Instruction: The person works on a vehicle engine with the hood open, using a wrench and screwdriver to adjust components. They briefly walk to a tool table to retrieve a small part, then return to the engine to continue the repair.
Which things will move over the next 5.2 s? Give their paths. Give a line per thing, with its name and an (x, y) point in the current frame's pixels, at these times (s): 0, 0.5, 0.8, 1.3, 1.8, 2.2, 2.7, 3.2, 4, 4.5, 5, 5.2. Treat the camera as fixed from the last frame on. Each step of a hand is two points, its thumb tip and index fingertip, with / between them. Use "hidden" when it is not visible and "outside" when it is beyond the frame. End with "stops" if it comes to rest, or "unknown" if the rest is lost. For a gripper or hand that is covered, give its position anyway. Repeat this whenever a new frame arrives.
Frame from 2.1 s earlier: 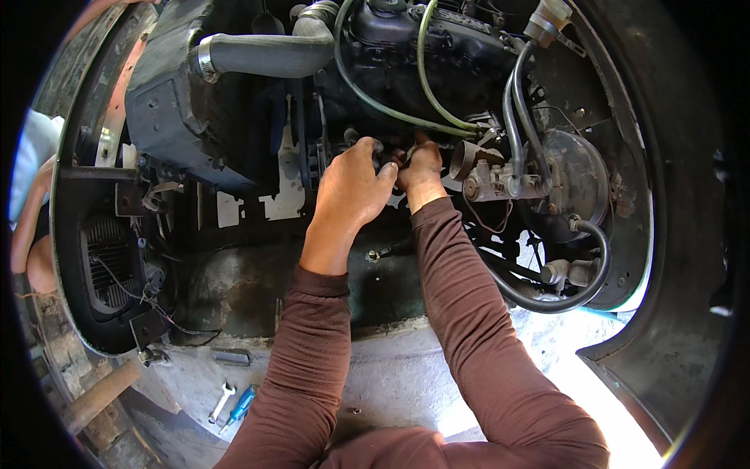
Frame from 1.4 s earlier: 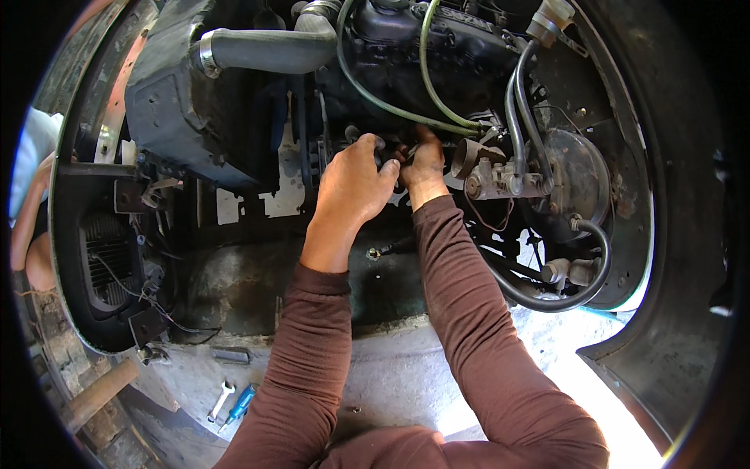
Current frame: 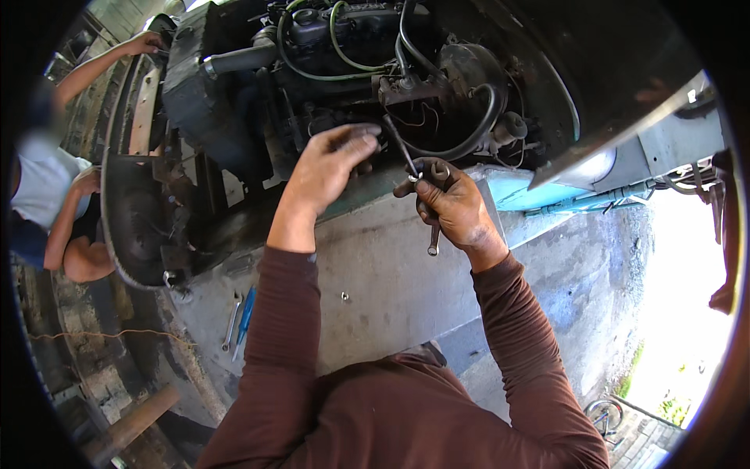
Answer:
large silver combination wrench: (436, 217) (397, 279) (418, 284) (384, 275) (400, 279) stops
long dark metal bolt: (401, 145) (336, 269) (252, 296) (341, 245) (333, 257) stops
blue-handled screwdriver: (244, 321) (244, 321) (244, 321) (244, 321) (244, 321) (245, 310) (293, 266) (356, 124) (364, 119) stops
left hand: (374, 139)/(379, 132) (352, 281)/(348, 268) (265, 303)/(257, 300) (335, 256)/(324, 245) (234, 339)/(222, 327) (238, 331)/(229, 326) (275, 281)/(264, 268) (350, 109)/(355, 112) (351, 101)/(357, 98) (355, 92)/(359, 90) stops
right hand: (416, 177)/(408, 166) (363, 293)/(358, 262) (419, 287)/(415, 266) (399, 275)/(395, 254) (420, 268)/(419, 253) (403, 273)/(402, 258) (344, 260)/(335, 232) (359, 140)/(362, 149) (360, 127)/(365, 134) (362, 116)/(369, 117) stops

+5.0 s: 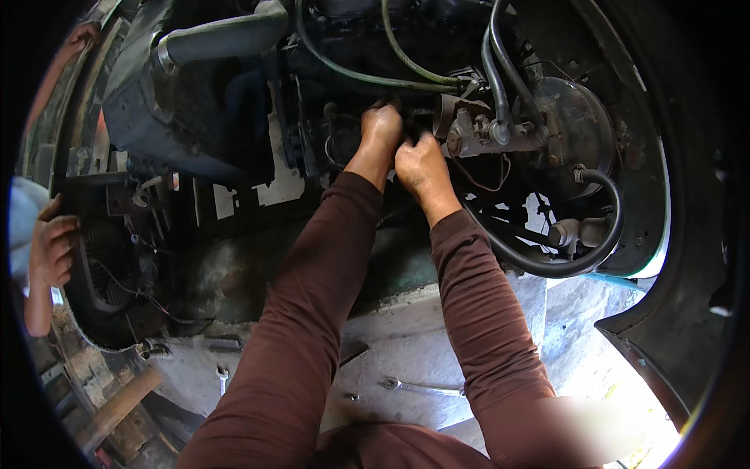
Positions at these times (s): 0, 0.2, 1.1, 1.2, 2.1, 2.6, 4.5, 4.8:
blue-handled screwdriver: (407, 134) (407, 135) (407, 133) (406, 132) (399, 131) (405, 132) (408, 141) (401, 170)
right hand: (405, 140)/(409, 132) (407, 140)/(410, 131) (406, 140)/(408, 132) (406, 141)/(409, 133) (398, 145)/(402, 141) (404, 145)/(407, 136) (400, 147)/(401, 149) (401, 127)/(387, 141)

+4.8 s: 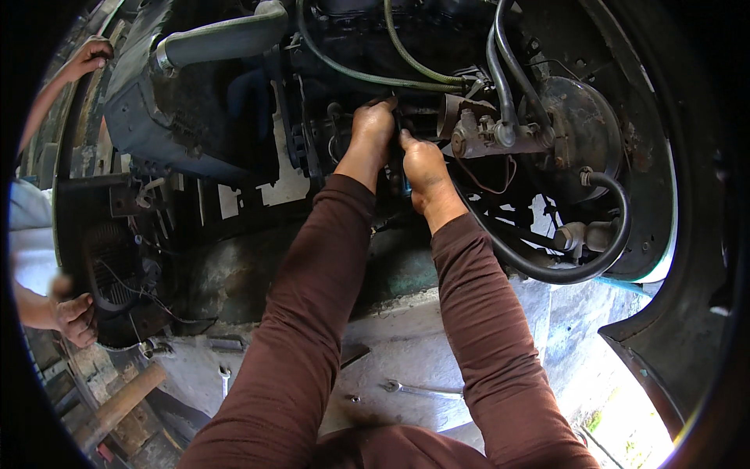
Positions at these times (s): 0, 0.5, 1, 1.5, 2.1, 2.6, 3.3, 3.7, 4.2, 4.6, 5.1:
blue-handled screwdriver: (404, 170) (409, 167) (407, 167) (409, 166) (407, 135) (409, 134) (408, 133) (410, 133) (410, 131) (414, 132) (407, 130)
right hand: (405, 127)/(390, 141) (408, 124)/(393, 140) (406, 124)/(391, 141) (408, 123)/(393, 138) (402, 140)/(406, 142) (406, 141)/(409, 144) (404, 141)/(408, 138) (407, 143)/(412, 141) (405, 143)/(410, 141) (407, 143)/(413, 141) (400, 141)/(405, 142)

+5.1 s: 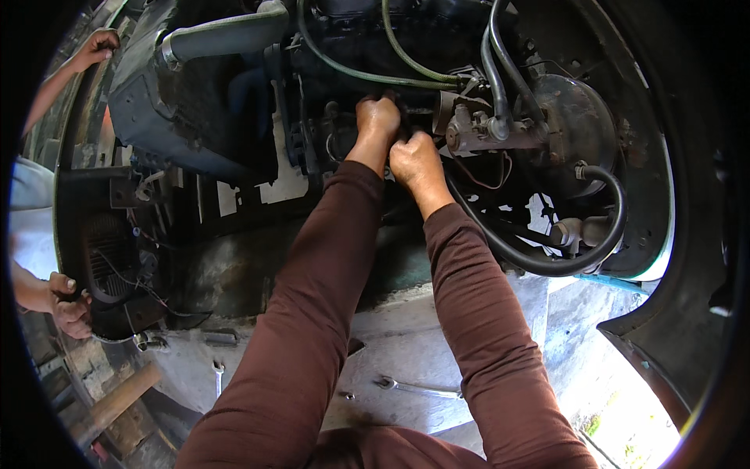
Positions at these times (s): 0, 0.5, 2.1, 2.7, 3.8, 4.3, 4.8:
blue-handled screwdriver: (404, 129) (404, 132) (393, 174) (401, 418) outside hidden hidden
small dark metal engine fitting: hidden hidden hidden (224, 461) hidden hidden (153, 393)
left hand: (391, 92)/(393, 95) (391, 90)/(394, 93) (372, 123)/(356, 131) outside/(216, 443) (287, 452)/(290, 450) (273, 441)/(271, 434) (152, 392)/(155, 391)
right hand: (398, 142)/(404, 143) (398, 143)/(405, 144) (401, 192)/(415, 187) (411, 400)/(415, 380) (237, 430)/(227, 419) (243, 375)/(246, 360) (103, 308)/(105, 299)

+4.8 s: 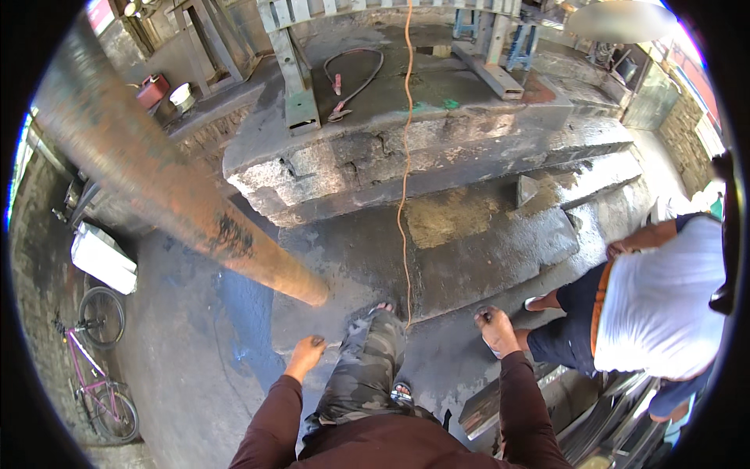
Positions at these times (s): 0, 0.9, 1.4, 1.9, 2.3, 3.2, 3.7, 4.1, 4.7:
small dark metal engine fitting: (318, 341) hidden hidden hidden hidden (537, 43) (521, 17) outside outside
left hand: (322, 345)/(319, 342) (400, 213)/(391, 216) (457, 181)/(446, 187) (516, 152)/(509, 157) (542, 124)/(537, 120) (542, 44)/(536, 46) (531, 50)/(530, 51) (507, 4)/(506, 7) outside
right hand: (474, 320)/(480, 319) (527, 320)/(525, 326) (600, 223)/(597, 228) (600, 257)/(598, 264) (610, 197)/(609, 201) (600, 104)/(596, 107) (565, 40)/(565, 43) (570, 38)/(570, 40) outside

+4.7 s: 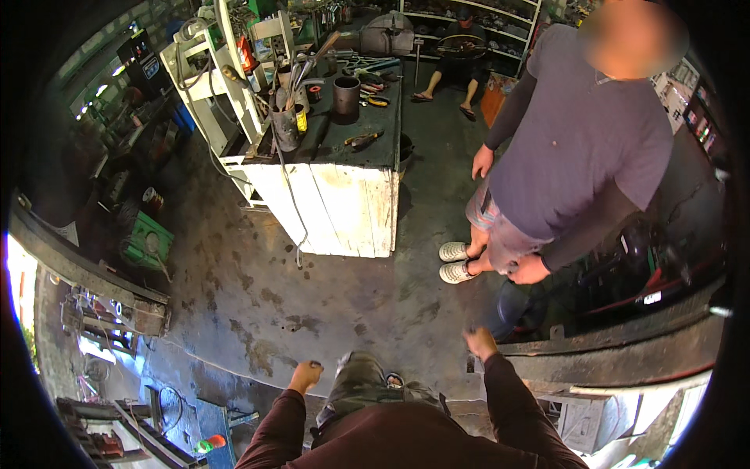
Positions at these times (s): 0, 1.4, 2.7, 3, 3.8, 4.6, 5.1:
small dark metal engine fitting: (314, 365) hidden (406, 107) (384, 62) (398, 51) (452, 102) (446, 194)
small metal bolt: hidden hidden (349, 72) (388, 62) (403, 52) (447, 100) hidden
left hand: (327, 365)/(325, 364) (297, 211)/(289, 236) (403, 108)/(394, 109) (394, 63)/(385, 61) (398, 47)/(394, 52) (455, 101)/(453, 103) (450, 189)/(450, 191)
right hand: (469, 336)/(474, 337) (379, 82)/(379, 81) (351, 73)/(348, 73) (391, 62)/(383, 62) (396, 48)/(391, 52) (447, 97)/(448, 103) (442, 193)/(443, 201)

